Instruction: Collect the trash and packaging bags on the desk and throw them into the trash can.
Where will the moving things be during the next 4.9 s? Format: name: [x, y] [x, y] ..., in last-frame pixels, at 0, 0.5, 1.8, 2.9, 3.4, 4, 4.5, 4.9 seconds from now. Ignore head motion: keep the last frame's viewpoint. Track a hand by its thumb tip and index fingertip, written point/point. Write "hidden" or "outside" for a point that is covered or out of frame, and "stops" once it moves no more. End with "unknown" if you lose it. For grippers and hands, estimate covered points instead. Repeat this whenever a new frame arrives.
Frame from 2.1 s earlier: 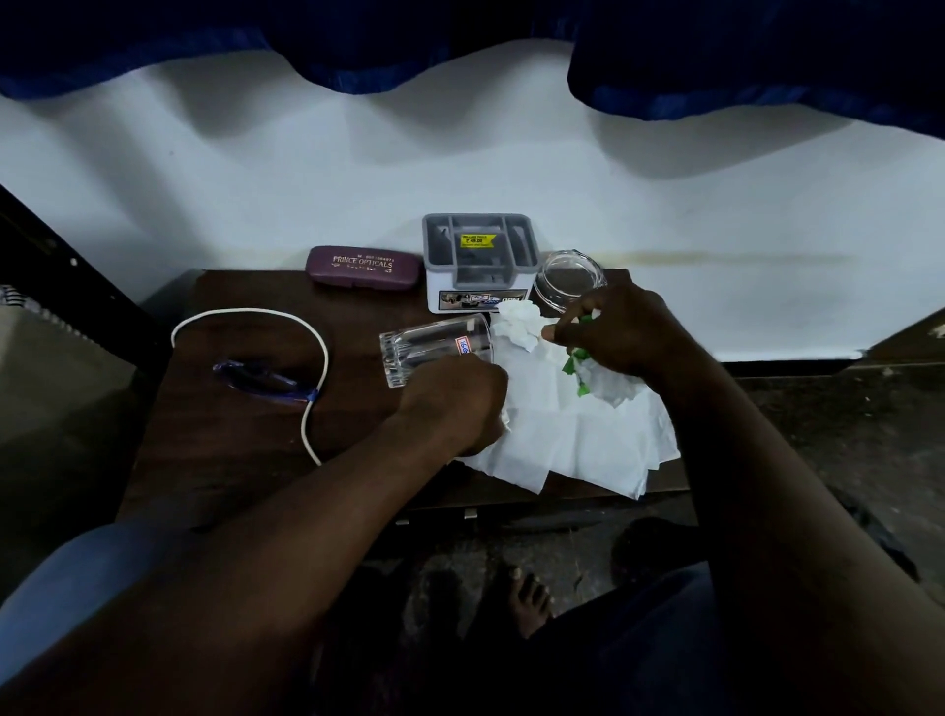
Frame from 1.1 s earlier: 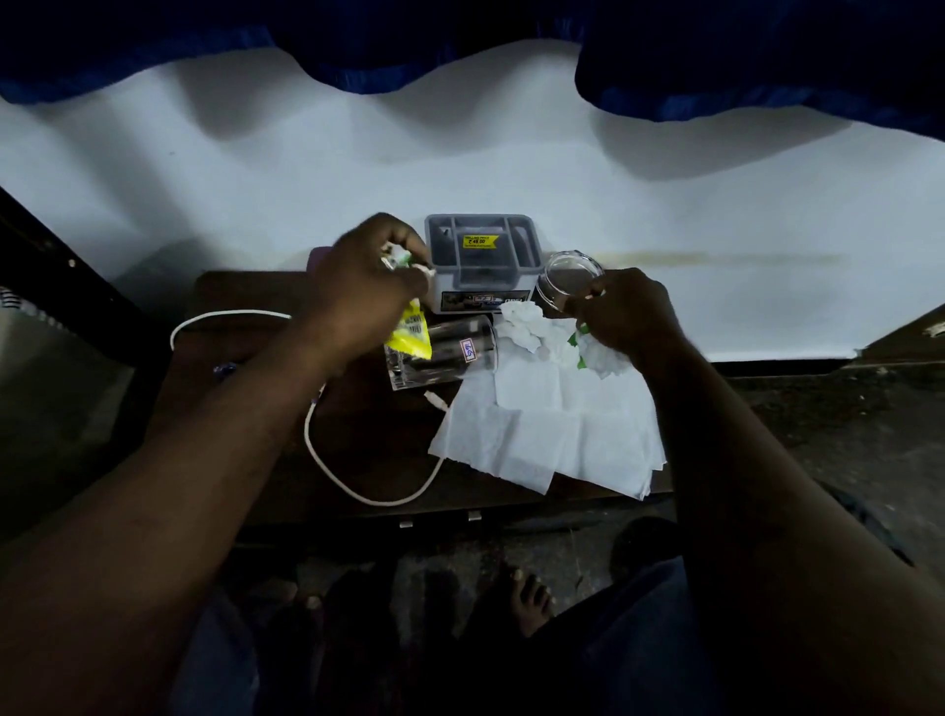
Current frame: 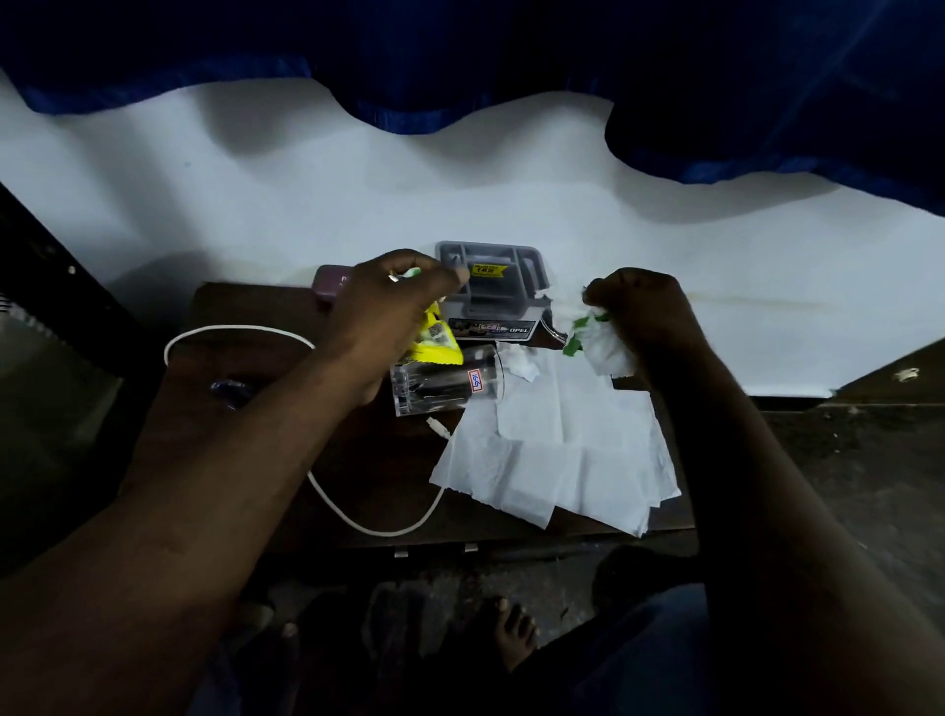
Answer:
yellow wrapper with paper scraps: [431, 334] [444, 320] [434, 327] [913, 530] [820, 563] [768, 567] [754, 554] [754, 554]
crumpled white and green wrapper: [600, 341] [573, 391] [538, 331] outside [944, 624] [805, 626] [782, 593] [782, 593]
crumpled white tissue: [518, 360] [519, 358] [563, 300] hidden [911, 593] [822, 587] [793, 569] [793, 569]
left hand: [468, 267]/[451, 285] [481, 305]/[461, 289] [450, 249]/[433, 306] outside [908, 612]/[897, 577] [792, 591]/[790, 585] [807, 575]/[799, 569] [850, 582]/[850, 569]
right hand: [586, 298]/[594, 305] [520, 350]/[557, 351] [564, 269]/[566, 299] outside [927, 607]/[944, 612] [829, 643]/[856, 632] [795, 628]/[798, 619] [883, 623]/[875, 625]

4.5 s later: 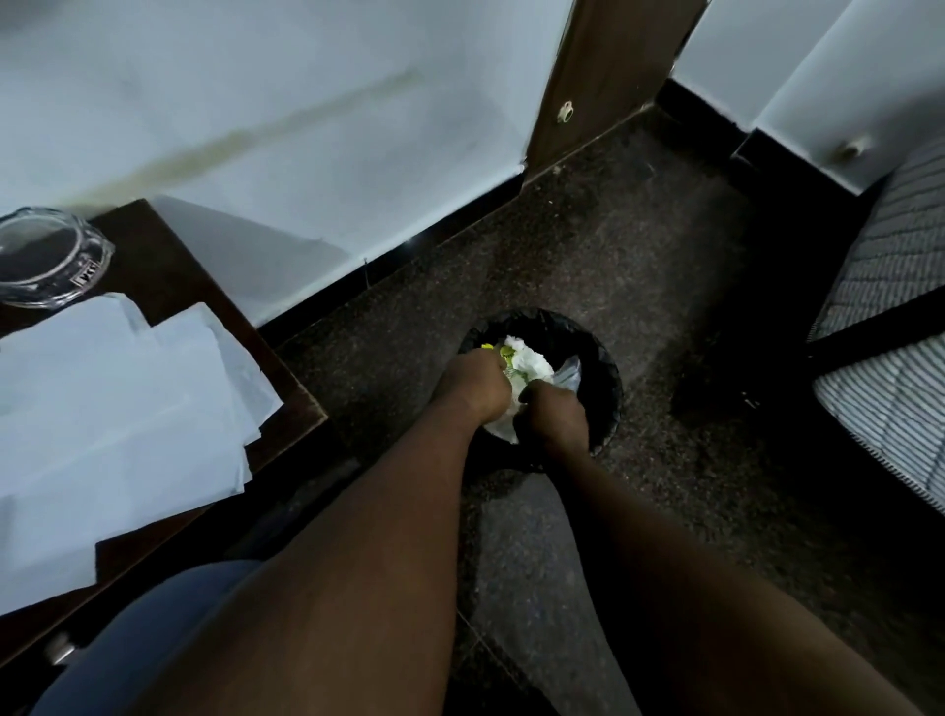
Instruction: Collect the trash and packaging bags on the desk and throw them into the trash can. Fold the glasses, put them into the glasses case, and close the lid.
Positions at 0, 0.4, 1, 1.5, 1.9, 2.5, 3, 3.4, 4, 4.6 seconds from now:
left hand: [497, 369]/[499, 365] [491, 368]/[499, 350] [16, 439]/[31, 363] outside outside outside outside outside outside outside
right hand: [523, 414]/[528, 401] [544, 378]/[544, 382] [71, 389]/[94, 369] outside outside outside outside outside outside outside

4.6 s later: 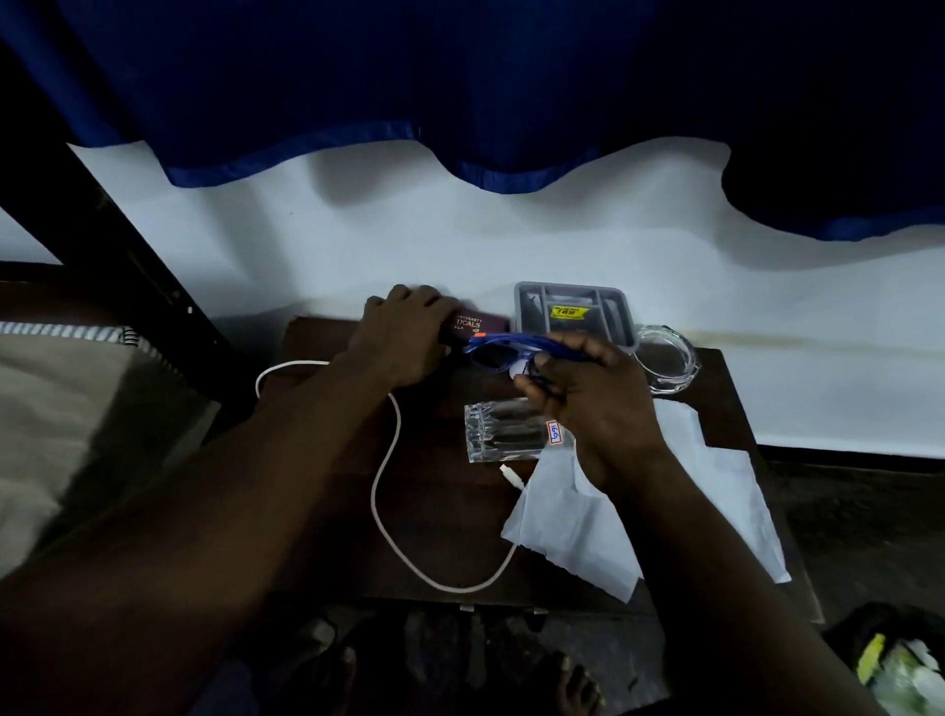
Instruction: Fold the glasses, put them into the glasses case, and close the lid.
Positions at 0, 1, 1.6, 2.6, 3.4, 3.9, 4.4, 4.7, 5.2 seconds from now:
blue-framed glasses: [520, 351] [489, 369] [410, 402] [397, 407] [426, 344] [423, 365] [420, 386] [464, 322] [369, 369]
maroon glasses case: [464, 326] [395, 343] [402, 348] [423, 350] [437, 344] [391, 337] [350, 324] [311, 307] [404, 351]
left hand: [446, 354]/[452, 303] [392, 335]/[404, 353] [387, 349]/[414, 335] [398, 392]/[399, 364] [406, 345]/[416, 364] [308, 296]/[345, 324] [275, 284]/[299, 302] [226, 273]/[252, 286] [342, 311]/[362, 330]
right hand: [537, 365]/[540, 343] [518, 346]/[517, 352] [428, 351]/[422, 369] [402, 354]/[411, 368] [458, 321]/[456, 321] [430, 377]/[424, 378] [435, 348]/[432, 356] [512, 321]/[509, 309] [436, 348]/[433, 330]

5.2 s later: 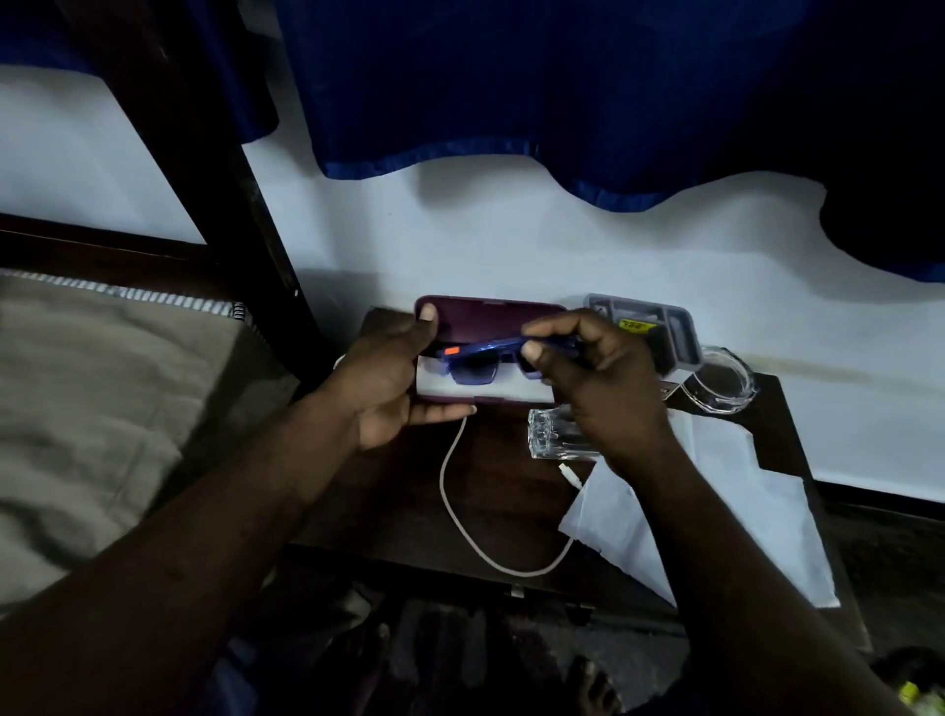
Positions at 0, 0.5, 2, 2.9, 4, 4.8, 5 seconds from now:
blue-framed glasses: [505, 357] [486, 377] hidden hidden hidden hidden hidden
maroon glasses case: [489, 347] [489, 347] [492, 357] [492, 358] [487, 369] [501, 350] [503, 350]
left hand: [442, 305]/[452, 325] [442, 306]/[455, 324] [465, 356]/[461, 321] [471, 339]/[466, 347] [461, 399]/[446, 341] [475, 376]/[473, 331] [461, 366]/[453, 336]
right hand: [529, 347]/[531, 330] [521, 370]/[516, 351] [534, 347]/[536, 346] [530, 353]/[536, 346] [520, 394]/[531, 351] [487, 380]/[506, 363] [492, 387]/[511, 367]

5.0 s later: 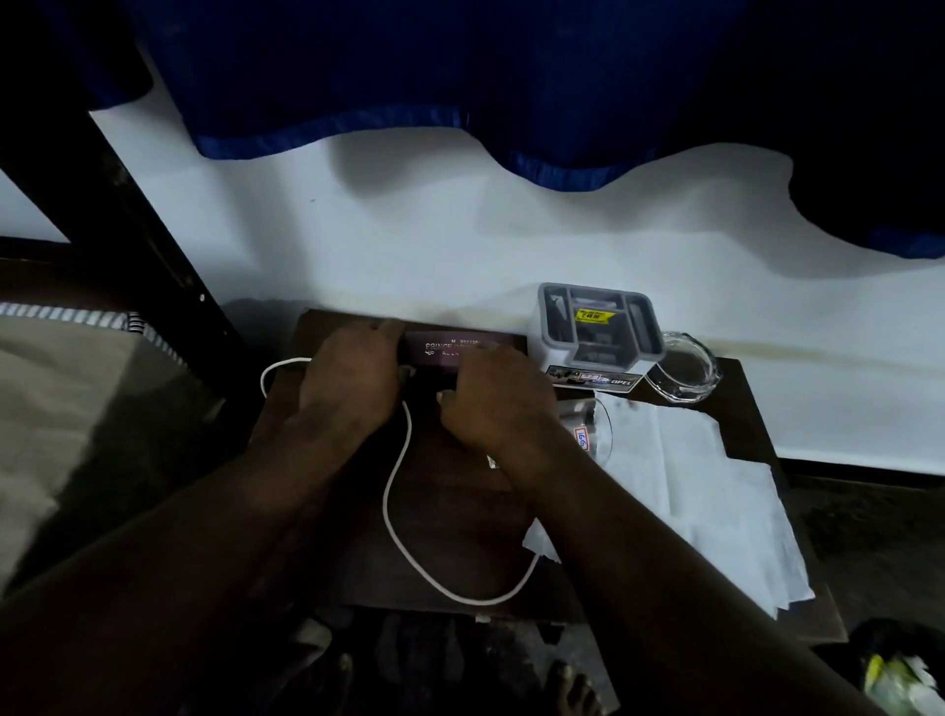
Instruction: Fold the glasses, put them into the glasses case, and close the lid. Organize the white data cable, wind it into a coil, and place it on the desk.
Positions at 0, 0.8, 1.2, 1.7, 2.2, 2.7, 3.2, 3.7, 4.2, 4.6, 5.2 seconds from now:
maroon glasses case: [453, 350] [478, 335] [475, 333] [470, 340] stops
white data cable: [406, 438] [406, 438] [406, 438] [406, 438] [406, 438] [392, 476] [403, 556] [445, 438] [472, 355] [428, 317] [435, 292]
left hand: [408, 370]/[397, 337] [428, 374]/[417, 317] [436, 369]/[420, 297] [499, 437]/[495, 392] [519, 599]/[482, 558] [464, 589]/[458, 567] [378, 596]/[373, 587] [407, 456]/[408, 467] [433, 393]/[445, 427] [364, 318]/[383, 347] [365, 312]/[395, 277]
right hand: [442, 393]/[463, 368] [451, 389]/[474, 358] [455, 378]/[468, 351] [557, 441]/[569, 446] [554, 514]/[569, 510] [549, 522]/[553, 497] [537, 525]/[549, 505] [477, 535]/[454, 509] [537, 376]/[535, 381] [525, 344]/[518, 377] [461, 386]/[433, 362]

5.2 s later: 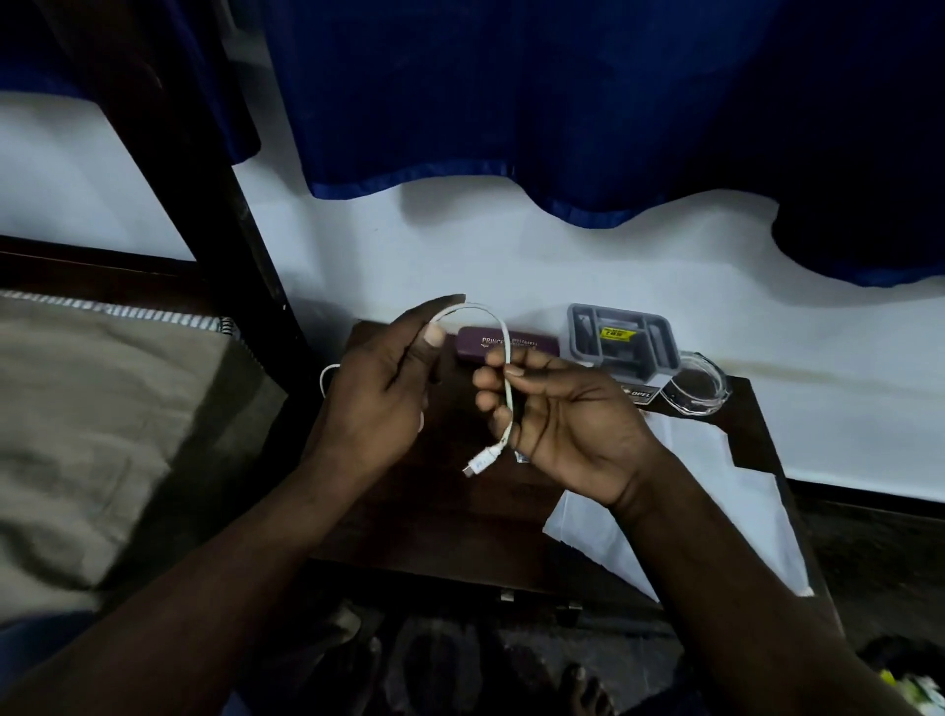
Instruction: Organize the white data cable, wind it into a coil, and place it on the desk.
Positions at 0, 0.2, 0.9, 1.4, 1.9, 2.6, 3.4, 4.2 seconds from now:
white data cable: [480, 307] [475, 338] [473, 373] [445, 389] [409, 390] [500, 358] [431, 403] [449, 411]
left hand: [432, 319]/[455, 293] [452, 386]/[465, 400] [480, 410]/[473, 408] [435, 372]/[442, 354] [451, 348]/[475, 371] [481, 406]/[471, 426] [451, 363]/[455, 356] [436, 332]/[443, 359]
right hand: [505, 379]/[484, 359] [484, 373]/[475, 349] [483, 349]/[474, 340] [452, 393]/[437, 398] [470, 366]/[464, 372] [516, 323]/[502, 314] [458, 360]/[462, 407] [456, 368]/[422, 412]

